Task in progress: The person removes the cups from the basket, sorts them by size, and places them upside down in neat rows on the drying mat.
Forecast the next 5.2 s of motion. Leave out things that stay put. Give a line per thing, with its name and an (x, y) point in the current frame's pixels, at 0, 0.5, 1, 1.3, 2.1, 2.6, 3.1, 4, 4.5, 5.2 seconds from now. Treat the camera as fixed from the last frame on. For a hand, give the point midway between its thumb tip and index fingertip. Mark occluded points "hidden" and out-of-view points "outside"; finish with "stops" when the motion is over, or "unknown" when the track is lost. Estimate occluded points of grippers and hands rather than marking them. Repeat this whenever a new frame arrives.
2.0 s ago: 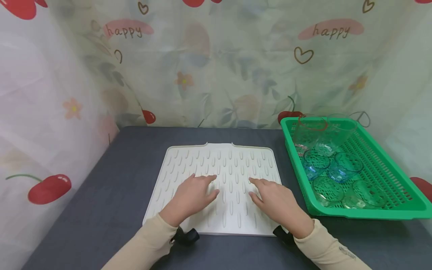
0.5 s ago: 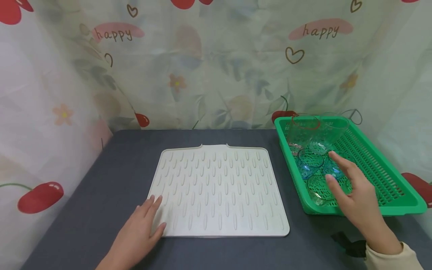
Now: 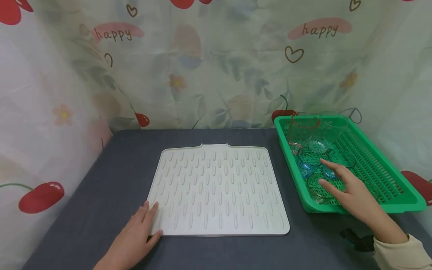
pale green glass cup: (321, 188) (321, 188) (321, 188) (321, 188) (321, 188) (323, 184) (325, 178) (301, 172) (270, 187) (247, 201)
left hand: (163, 214) (165, 217) (166, 216) (166, 216) (167, 217) (166, 218) (166, 218) (173, 190) (206, 184) (237, 198)
right hand: (316, 168) (311, 172) (308, 177) (306, 179) (309, 184) (314, 179) (320, 170) (296, 167) (264, 182) (242, 198)

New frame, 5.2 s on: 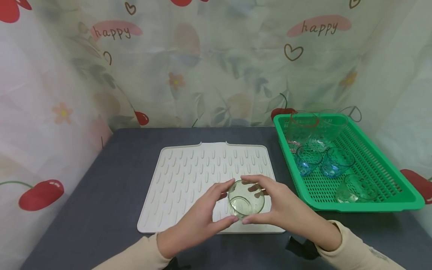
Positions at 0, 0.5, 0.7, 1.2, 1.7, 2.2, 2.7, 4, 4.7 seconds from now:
pale green glass cup: (245, 200) (242, 202) (241, 202) (237, 200) (236, 199) (234, 198) (236, 197) (228, 184) (208, 168)
left hand: (236, 196) (236, 200) (235, 200) (231, 198) (230, 196) (228, 196) (226, 195) (175, 195) (169, 215)
right hand: (240, 196) (236, 200) (236, 199) (239, 197) (235, 203) (235, 203) (242, 200) (238, 178) (212, 161)

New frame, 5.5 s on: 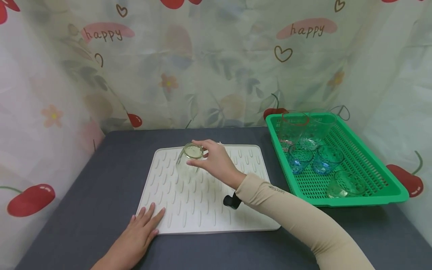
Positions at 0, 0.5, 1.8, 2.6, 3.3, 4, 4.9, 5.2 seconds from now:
pale green glass cup: (190, 157) (183, 155) (179, 158) stops
right hand: (191, 152) (183, 148) (177, 151) (176, 151) (186, 148) (218, 141) (294, 151) (336, 150)

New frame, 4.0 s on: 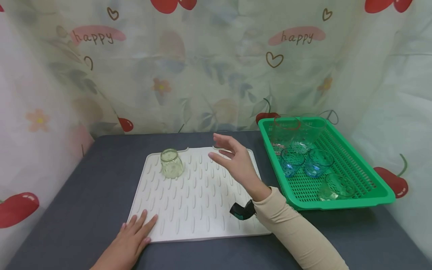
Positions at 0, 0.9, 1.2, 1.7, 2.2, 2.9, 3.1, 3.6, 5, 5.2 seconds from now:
pale green glass cup: (336, 188) (336, 188) (336, 188) (336, 188) (336, 188) (336, 188) (335, 187) (335, 186) (303, 161) (288, 164)
right hand: (212, 145) (287, 155) (327, 153) (340, 156) (333, 167) (327, 179) (326, 181) (326, 180) (303, 156) (288, 160)

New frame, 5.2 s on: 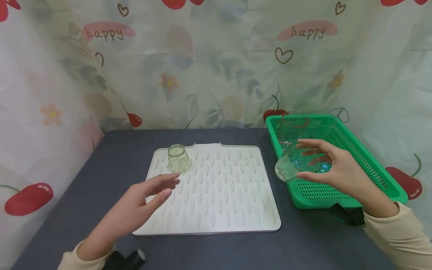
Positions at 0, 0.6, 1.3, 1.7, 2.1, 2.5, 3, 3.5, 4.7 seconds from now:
pale green glass cup: (296, 162) (255, 179) (236, 193) (233, 196) (232, 198) (230, 197) (228, 195) (226, 195) (228, 190)
left hand: (180, 183) (214, 182) (228, 191) (227, 195) (227, 197) (223, 195) (221, 193) (220, 193) (193, 189)
right hand: (295, 158) (253, 176) (231, 191) (228, 194) (229, 195) (232, 193) (229, 197) (229, 201) (238, 184)

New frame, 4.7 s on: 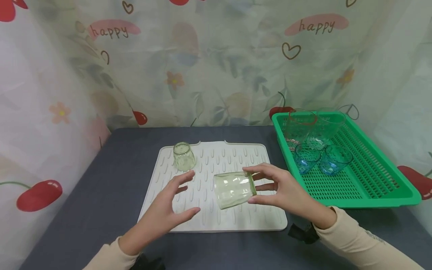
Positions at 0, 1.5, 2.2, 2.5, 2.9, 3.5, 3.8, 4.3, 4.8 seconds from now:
pale green glass cup: (234, 189) (218, 159) (214, 155) (212, 156) (210, 157) stops
left hand: (198, 188) (167, 213) stops
right hand: (244, 183) (219, 152) (213, 147) (210, 148) (207, 149) stops

